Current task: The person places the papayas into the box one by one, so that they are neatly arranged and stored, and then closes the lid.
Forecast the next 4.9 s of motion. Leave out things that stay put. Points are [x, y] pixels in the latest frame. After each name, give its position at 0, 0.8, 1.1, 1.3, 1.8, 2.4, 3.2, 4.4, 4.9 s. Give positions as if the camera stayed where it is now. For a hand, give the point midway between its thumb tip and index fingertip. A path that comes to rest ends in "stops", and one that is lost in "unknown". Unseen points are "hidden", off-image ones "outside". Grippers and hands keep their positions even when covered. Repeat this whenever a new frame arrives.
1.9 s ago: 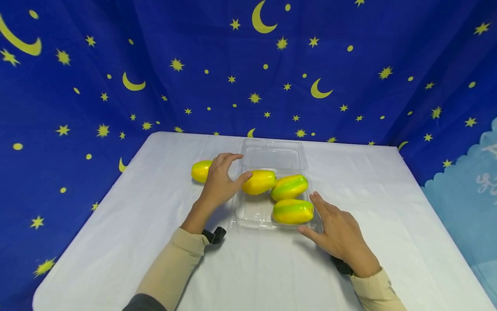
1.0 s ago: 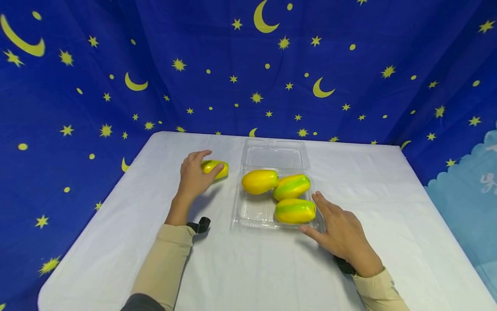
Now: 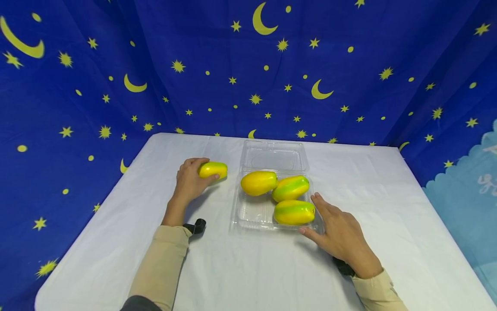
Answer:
yellow-green papaya: [210, 171] [212, 171] [212, 170] [213, 166] [216, 160] [222, 154] [243, 160] [260, 187] [262, 192]
left hand: [211, 168] [210, 168] [209, 168] [210, 164] [212, 156] [216, 151] [238, 159] [255, 186] [257, 193]

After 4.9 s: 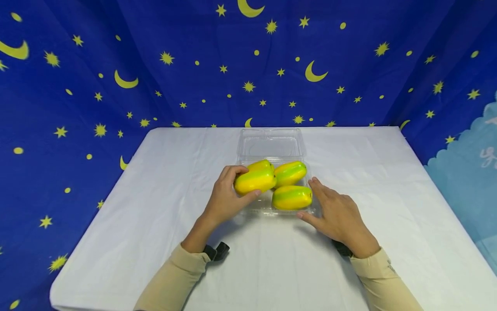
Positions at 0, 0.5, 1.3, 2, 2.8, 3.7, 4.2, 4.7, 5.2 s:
yellow-green papaya: [255, 181] [255, 184] [257, 190] [257, 192] stops
left hand: [252, 182] [252, 185] [255, 190] [254, 194] [247, 178] [239, 147] [235, 142] [232, 144] [234, 151]
right hand: [302, 198] [302, 197] [302, 197] [302, 197] [306, 190] [311, 164] [309, 155] stops

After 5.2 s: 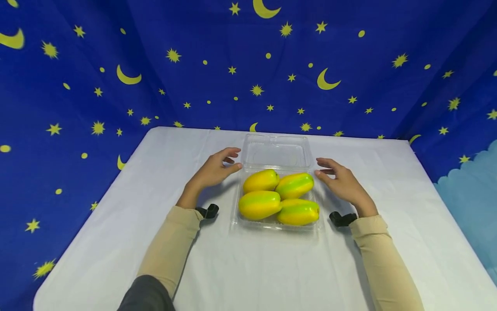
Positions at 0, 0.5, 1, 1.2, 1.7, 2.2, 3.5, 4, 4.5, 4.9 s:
clear plastic box's hinged lid: [277, 152] [277, 152] [277, 152] [277, 152] [277, 138] [279, 137] [281, 139] [282, 143] [282, 147] [284, 152]
left hand: [240, 157] [242, 159] [243, 157] [243, 155] [239, 147] [237, 141] [234, 136] [234, 133] [232, 140] [232, 153]
right hand: [315, 165] [311, 165] [310, 162] [311, 161] [310, 156] [316, 152] [321, 149] [325, 147] [328, 152] [330, 163]

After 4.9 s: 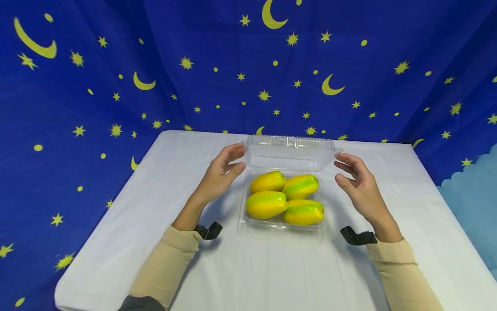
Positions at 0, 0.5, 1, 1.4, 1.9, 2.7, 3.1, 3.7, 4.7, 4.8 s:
clear plastic box's hinged lid: [290, 153] [290, 161] [288, 170] [286, 178] [287, 182] [285, 191] stops
left hand: [242, 154] [241, 168] [242, 179] [241, 187] [241, 192] [242, 198] stops
right hand: [335, 163] [334, 180] [332, 191] [333, 199] [331, 204] [327, 208] [324, 210] [322, 212] stops

